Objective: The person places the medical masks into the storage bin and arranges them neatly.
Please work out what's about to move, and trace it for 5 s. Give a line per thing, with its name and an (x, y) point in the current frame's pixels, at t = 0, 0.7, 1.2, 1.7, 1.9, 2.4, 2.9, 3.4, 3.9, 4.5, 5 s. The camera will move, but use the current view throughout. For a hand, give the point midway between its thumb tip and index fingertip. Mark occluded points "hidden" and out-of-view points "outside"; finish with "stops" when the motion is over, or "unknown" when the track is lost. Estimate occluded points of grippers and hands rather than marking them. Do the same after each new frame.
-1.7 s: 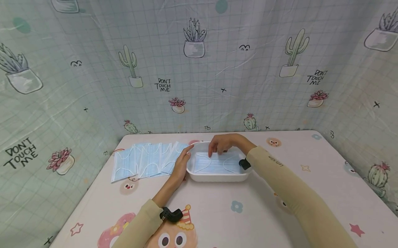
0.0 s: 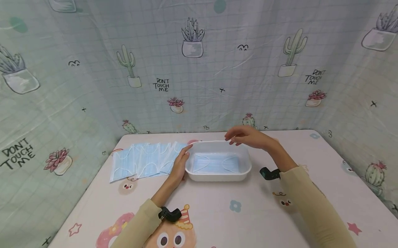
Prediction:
right hand: (227, 140) (241, 136) (239, 142) (238, 143) stops

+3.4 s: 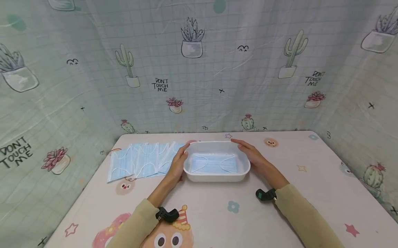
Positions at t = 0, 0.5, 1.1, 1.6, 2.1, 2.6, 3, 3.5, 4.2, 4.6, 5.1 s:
left hand: (187, 148) (178, 141) (135, 134) (127, 150) (133, 159) (133, 161) (133, 159) (134, 158) (136, 158) (137, 157) (134, 155)

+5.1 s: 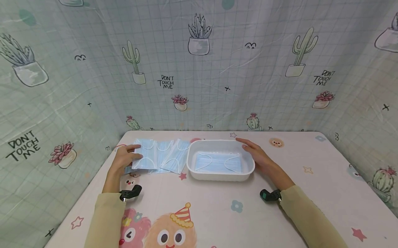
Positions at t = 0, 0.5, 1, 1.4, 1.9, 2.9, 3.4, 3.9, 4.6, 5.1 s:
light blue medical mask: (145, 154) (144, 152) (144, 149) (146, 145) (150, 141) (160, 137) (167, 137) (172, 138) (180, 141) (189, 141)
left hand: (139, 151) (137, 150) (137, 146) (139, 143) (142, 138) (153, 134) (160, 134) (165, 134) (174, 137) (182, 136)

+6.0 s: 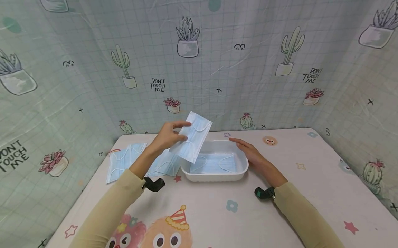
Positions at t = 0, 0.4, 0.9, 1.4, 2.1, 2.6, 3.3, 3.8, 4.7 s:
light blue medical mask: (192, 136) (197, 138) (201, 139) (205, 143) (210, 148) (212, 154) (213, 160) stops
left hand: (188, 132) (194, 132) (198, 134) (202, 138) (207, 141) (211, 147) (214, 154) stops

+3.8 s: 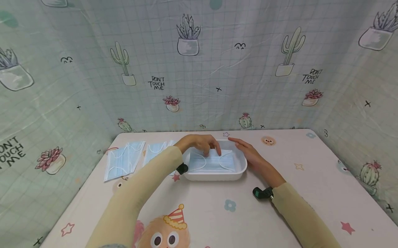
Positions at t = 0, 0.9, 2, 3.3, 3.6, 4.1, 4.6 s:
left hand: (212, 156) (212, 154) (211, 145) (164, 144) (148, 144) (122, 147) (109, 154)

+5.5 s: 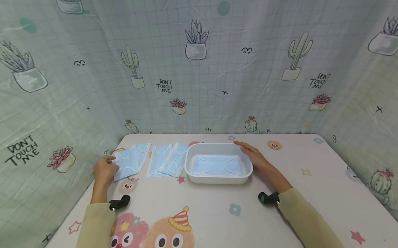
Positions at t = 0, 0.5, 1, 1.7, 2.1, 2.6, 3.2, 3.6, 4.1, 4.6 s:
light blue medical mask: (126, 163) (126, 163) (123, 163) (125, 163) (125, 164) (123, 164) (122, 162) (125, 158) (128, 154) (130, 150)
left hand: (112, 163) (112, 163) (112, 161) (116, 162) (116, 162) (115, 163) (114, 159) (116, 154) (118, 151) (121, 146)

